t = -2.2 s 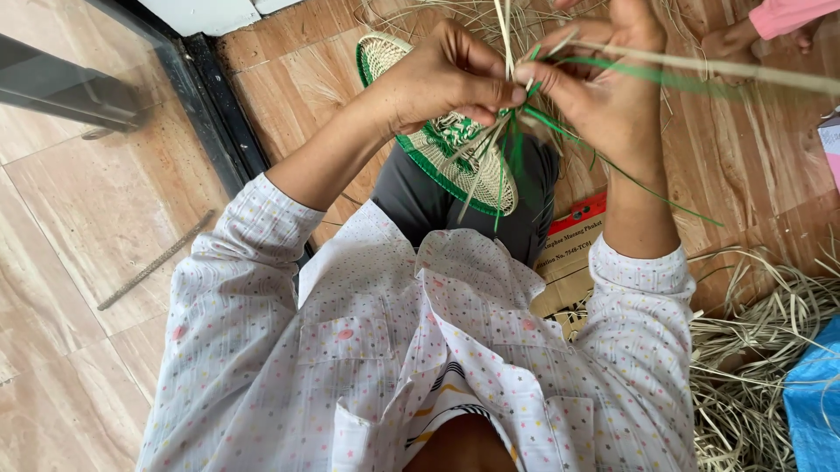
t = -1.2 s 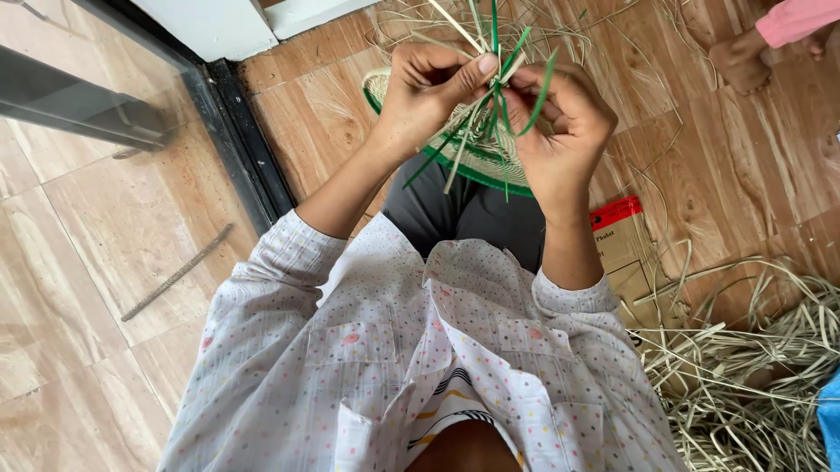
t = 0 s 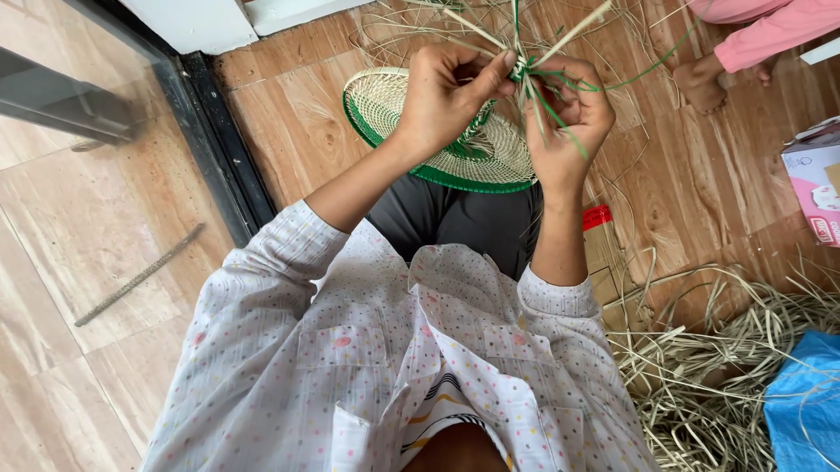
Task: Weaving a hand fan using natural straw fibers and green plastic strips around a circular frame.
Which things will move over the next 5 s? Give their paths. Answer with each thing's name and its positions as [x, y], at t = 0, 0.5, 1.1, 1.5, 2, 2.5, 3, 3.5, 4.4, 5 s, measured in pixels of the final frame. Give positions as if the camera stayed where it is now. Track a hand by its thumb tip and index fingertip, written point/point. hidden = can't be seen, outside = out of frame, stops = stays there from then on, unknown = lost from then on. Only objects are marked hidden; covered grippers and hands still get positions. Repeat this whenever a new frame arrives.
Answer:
woven straw and green fan: [459, 139] [475, 142] [475, 141] [464, 137] [473, 137] [470, 140] [465, 132] [469, 130] [465, 121] [465, 124]
left hand: [512, 62]/[508, 82] [517, 83]/[524, 65] [522, 82]/[510, 20] [527, 87]/[544, 8] [533, 60]/[541, 53] [540, 70]/[538, 65] [534, 53]/[526, 57] [518, 46]/[507, 49] [492, 40]/[498, 32] [502, 43]/[510, 37]
right hand: [524, 91]/[543, 65] [539, 67]/[540, 67] [539, 65]/[538, 65] [541, 72]/[542, 72] [534, 74]/[551, 54] [555, 53]/[565, 57] [548, 68]/[563, 65] [528, 72]/[542, 55] [502, 64]/[514, 50] [518, 68]/[517, 49]

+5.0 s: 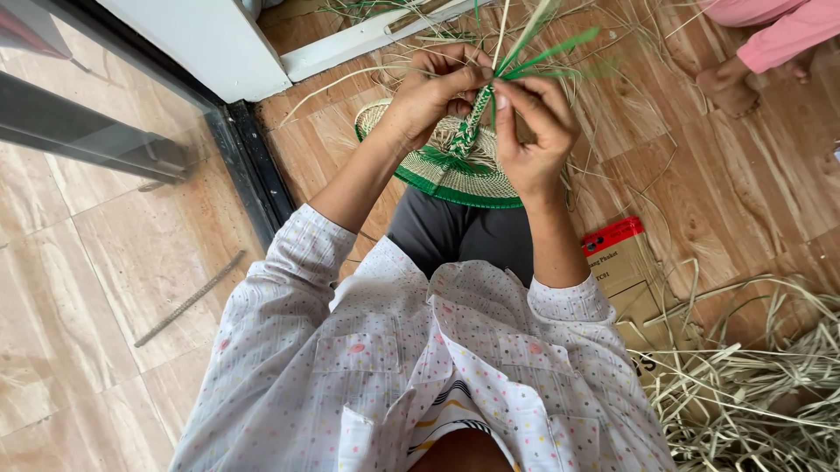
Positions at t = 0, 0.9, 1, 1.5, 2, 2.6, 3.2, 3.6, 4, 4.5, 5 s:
woven straw and green fan: [455, 152] [445, 152] [446, 153] [443, 156] [449, 160] [453, 163] [438, 158] [446, 162] [454, 159] [463, 161] [467, 161]
left hand: [486, 77]/[492, 71] [499, 73]/[502, 71] [499, 75]/[501, 70] [496, 89]/[500, 81] [491, 96]/[493, 88] [479, 98]/[466, 30] [494, 123]/[503, 109] [507, 120]/[517, 112] [523, 109]/[532, 61] [524, 98]/[523, 95] [524, 91]/[525, 86]
right hand: [500, 98]/[495, 82] [505, 87]/[514, 78] [509, 84]/[515, 80] [512, 95]/[526, 92] [497, 113]/[505, 99] [513, 118]/[517, 107] [532, 121]/[537, 109] [530, 116]/[533, 108] [531, 113]/[532, 107] [527, 109]/[541, 94] [527, 99]/[539, 87]

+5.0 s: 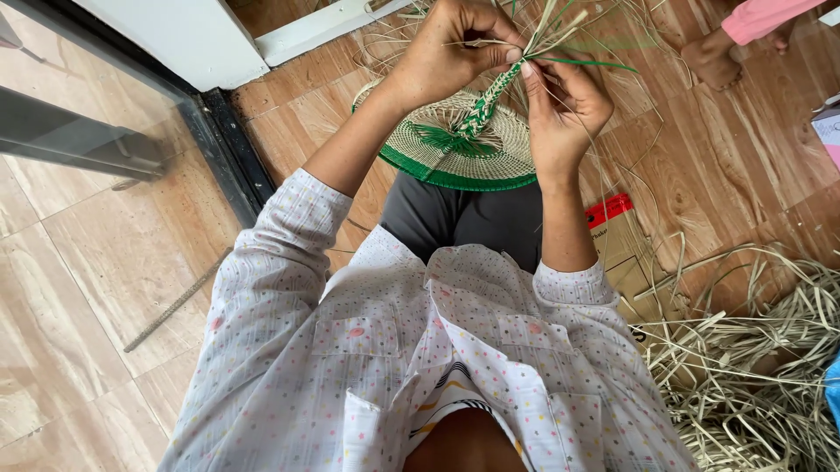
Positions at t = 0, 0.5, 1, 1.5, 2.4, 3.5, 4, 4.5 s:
left hand: [519, 60]/[520, 54] [523, 51]/[523, 46] [520, 52]/[522, 43] [510, 47]/[512, 36] [494, 57]/[500, 50] [490, 57]/[487, 51] [477, 57]/[480, 48] [487, 60]/[485, 53]
right hand: [522, 68]/[535, 53] [518, 68]/[528, 58] [520, 60]/[527, 51] [524, 45]/[526, 48] [511, 62]/[526, 48] [503, 48]/[506, 49] [501, 84]/[497, 70] [498, 59]/[504, 57]

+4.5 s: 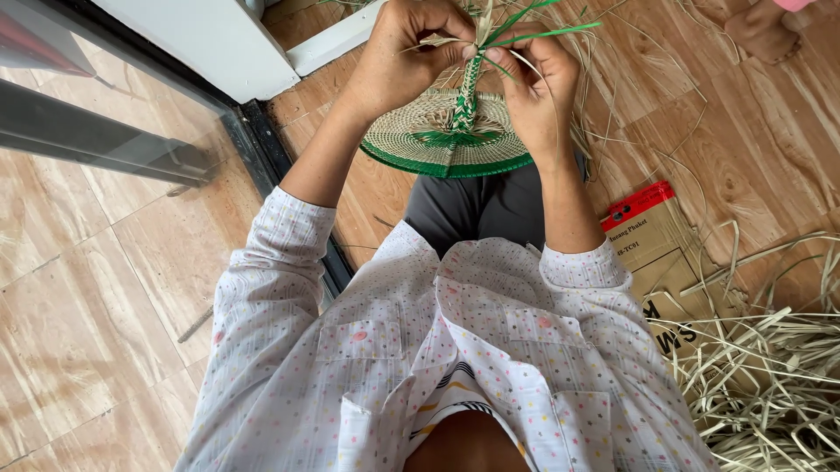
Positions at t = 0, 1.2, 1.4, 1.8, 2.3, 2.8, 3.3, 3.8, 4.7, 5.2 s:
woven straw and green fan: [457, 130] [446, 131] [447, 132] [437, 132] [433, 132] [402, 141] [410, 138] [444, 130] [430, 121] [421, 111]
left hand: [476, 54]/[472, 47] [474, 52]/[472, 43] [476, 56]/[465, 19] [479, 62]/outside [460, 84]/[454, 54] [482, 111]/[480, 98] [475, 73]/[469, 49] unknown
right hand: [488, 53]/[493, 49] [481, 57]/[488, 51] [483, 57]/[485, 44] [495, 59]/[497, 53] [513, 70]/[514, 55] [529, 90]/[535, 82] [497, 108]/[502, 83] [525, 76]/[532, 56] [467, 72]/[473, 59] [471, 62]/[477, 54]

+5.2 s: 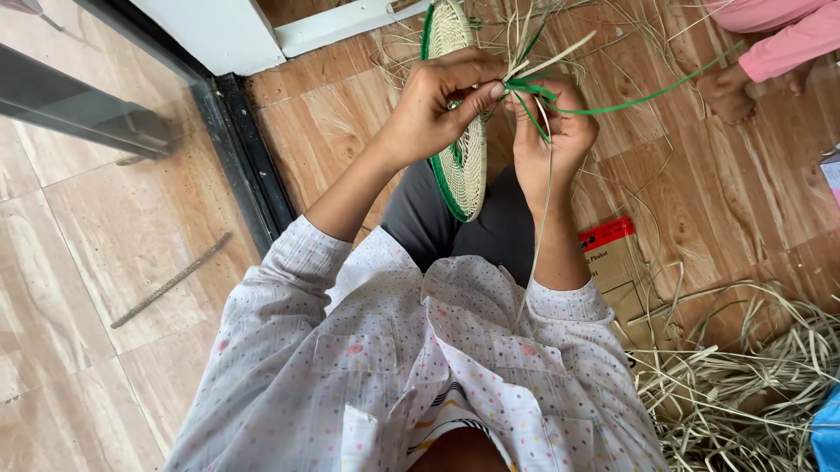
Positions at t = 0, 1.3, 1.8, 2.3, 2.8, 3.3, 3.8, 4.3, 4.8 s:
woven straw and green fan: [455, 131] [452, 149] [453, 154] [458, 152] [452, 151] [454, 152] [447, 165] [434, 182] [424, 184]
left hand: [498, 89]/[507, 77] [487, 89]/[478, 106] [487, 101]/[494, 73] [486, 84]/[485, 70] [484, 75]/[482, 84] [489, 80]/[486, 85] [506, 108]/[513, 101] [509, 119]/[515, 108] [494, 119]/[507, 103]
right hand: [513, 92]/[522, 86] [504, 98]/[509, 94] [506, 90]/[509, 85] [496, 94]/[499, 85] [494, 90]/[496, 80] [508, 94]/[509, 83] [547, 107]/[556, 92] [551, 113]/[566, 99] [539, 114]/[539, 98]

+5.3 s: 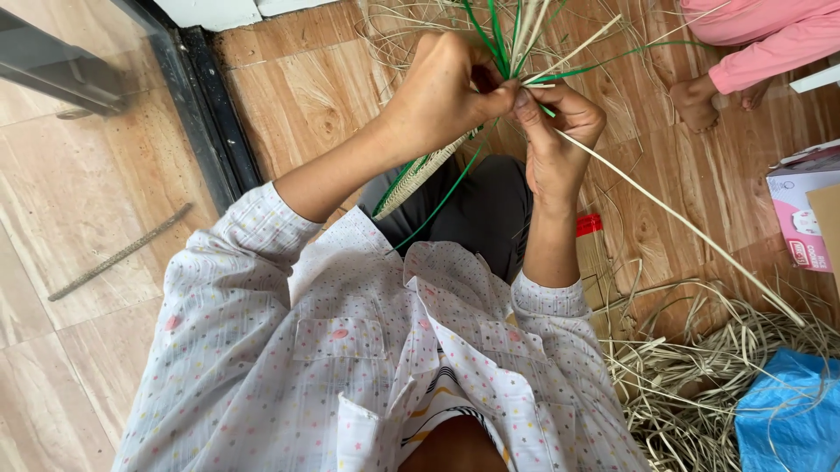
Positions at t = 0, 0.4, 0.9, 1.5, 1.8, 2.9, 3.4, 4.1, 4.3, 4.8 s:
woven straw and green fan: [436, 157] [450, 140] [452, 138] [452, 139] [454, 135] [448, 131] [453, 129] [456, 138] stops
left hand: [511, 91]/[493, 88] [490, 82]/[502, 76] [499, 81]/[491, 78] [507, 74]/[490, 82] [481, 65]/[492, 62] [478, 77]/[475, 68] [483, 101]/[458, 84] [475, 112]/[474, 92] [468, 109]/[469, 88] [470, 96]/[470, 96]
right hand: [515, 100]/[525, 95] [523, 89]/[530, 91] [505, 96]/[513, 101] [516, 82]/[519, 77] [519, 81]/[523, 79] [591, 102]/[602, 79] [486, 110]/[495, 88] [488, 90]/[491, 84] [482, 107]/[488, 87] [483, 108]/[489, 89]

